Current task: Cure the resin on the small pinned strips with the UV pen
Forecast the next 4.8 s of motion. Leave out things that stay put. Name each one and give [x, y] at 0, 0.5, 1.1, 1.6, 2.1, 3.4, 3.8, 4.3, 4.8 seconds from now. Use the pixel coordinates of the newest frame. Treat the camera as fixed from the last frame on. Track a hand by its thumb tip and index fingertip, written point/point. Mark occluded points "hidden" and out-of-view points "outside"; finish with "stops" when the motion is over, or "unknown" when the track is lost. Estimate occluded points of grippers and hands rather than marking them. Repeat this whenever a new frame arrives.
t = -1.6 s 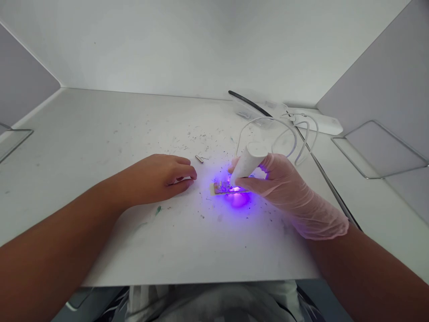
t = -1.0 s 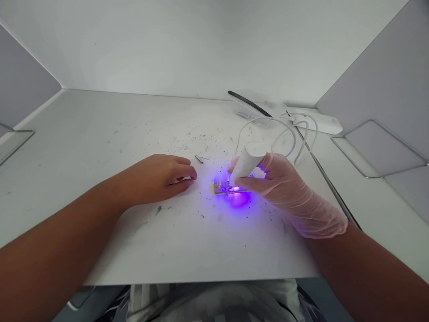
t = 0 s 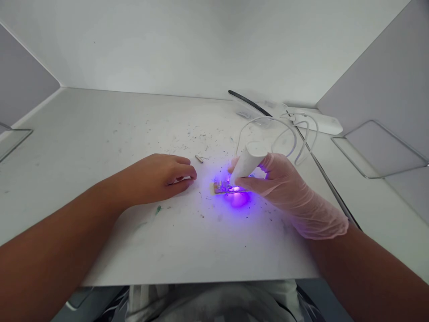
left hand: [189, 179]/[187, 187] [189, 179]/[187, 187] [188, 180]/[187, 188] [189, 179]/[187, 188] [189, 179]/[187, 188] [203, 198]/[214, 198] [207, 203]/[219, 196] [210, 205]/[225, 193] [198, 179]/[199, 187]

